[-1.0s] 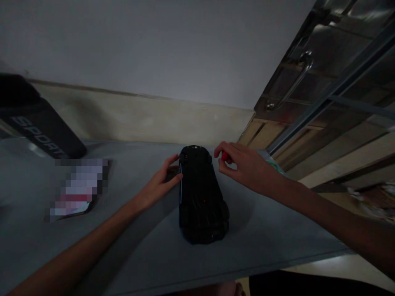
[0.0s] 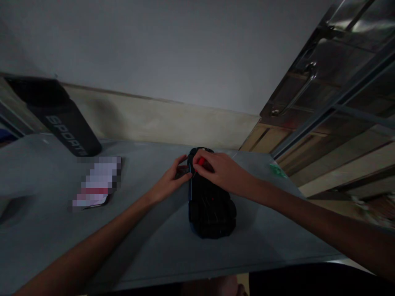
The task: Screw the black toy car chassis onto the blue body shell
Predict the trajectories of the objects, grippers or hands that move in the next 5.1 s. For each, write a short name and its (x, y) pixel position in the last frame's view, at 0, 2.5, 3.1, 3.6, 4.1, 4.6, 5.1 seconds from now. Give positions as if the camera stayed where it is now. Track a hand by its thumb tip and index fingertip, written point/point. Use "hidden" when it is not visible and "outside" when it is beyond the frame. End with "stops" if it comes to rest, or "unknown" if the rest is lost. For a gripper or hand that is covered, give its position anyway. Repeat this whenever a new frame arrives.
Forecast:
red-handled screwdriver: (201, 163) hidden (195, 161) (194, 169) (193, 165) (195, 167) (202, 163)
left hand: (192, 172)/(189, 156) (195, 196)/(190, 159) (194, 187)/(191, 163) stops

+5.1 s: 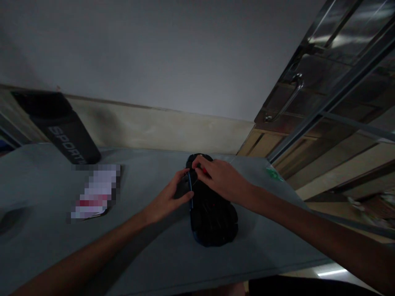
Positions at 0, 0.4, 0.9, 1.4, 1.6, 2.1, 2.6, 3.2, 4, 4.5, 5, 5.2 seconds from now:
red-handled screwdriver: (202, 170) (197, 171) (196, 170) (197, 172) (196, 170) (196, 171) (196, 169) (197, 171) (197, 169) stops
right hand: (197, 171)/(192, 170) (192, 172)/(185, 168) (189, 171)/(185, 168) (191, 172)/(186, 169) (189, 172)/(185, 169) (190, 173)/(185, 172) (189, 171)/(186, 171) (190, 174)/(183, 171) (190, 172)/(185, 172) (189, 171)/(185, 170) (188, 170)/(187, 171) (190, 172)/(185, 171)

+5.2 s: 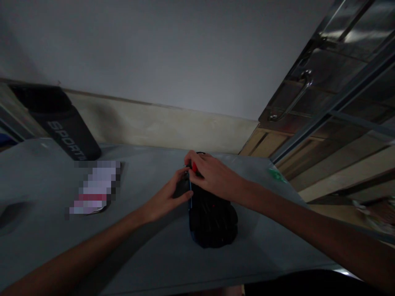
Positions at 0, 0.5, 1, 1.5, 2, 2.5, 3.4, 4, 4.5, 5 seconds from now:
red-handled screwdriver: (194, 168) (213, 161) (239, 183) (238, 189) (236, 191) (236, 191) (236, 191) (236, 191) (236, 191) hidden
black toy car chassis: (210, 201) (210, 201) (210, 201) (210, 201) (210, 201) (210, 201) (211, 199) (211, 202) (212, 205) (218, 206)
blue toy car body shell: (190, 196) (190, 196) (190, 196) (190, 196) (190, 196) (190, 196) (191, 196) (190, 197) (191, 193) (195, 206)
left hand: (193, 192)/(193, 170) (193, 191)/(192, 168) (192, 190)/(191, 167) (184, 180)/(184, 169) (182, 190)/(186, 189) (182, 191)/(186, 190) (191, 188)/(192, 166) (196, 197)/(193, 170) (195, 195)/(192, 172) (197, 198)/(194, 173)
right hand: (190, 171)/(185, 169) (207, 160)/(207, 151) (230, 182)/(230, 179) (235, 181)/(233, 180) (237, 183)/(235, 181) (236, 184)/(235, 181) (208, 144)/(202, 154) (208, 148)/(202, 153) (187, 199)/(184, 169) (203, 200)/(196, 167)

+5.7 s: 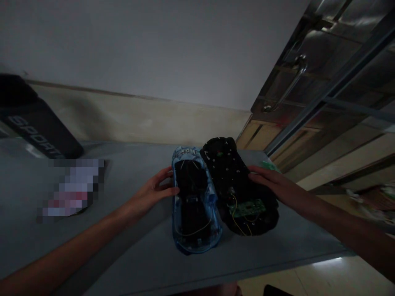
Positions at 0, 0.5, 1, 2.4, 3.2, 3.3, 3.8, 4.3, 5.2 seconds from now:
black toy car chassis: (237, 186) (232, 185) (232, 191) hidden (233, 194) stops
right hand: (244, 174)/(237, 175) (240, 183)/(232, 182) (242, 187)/(234, 186) unknown

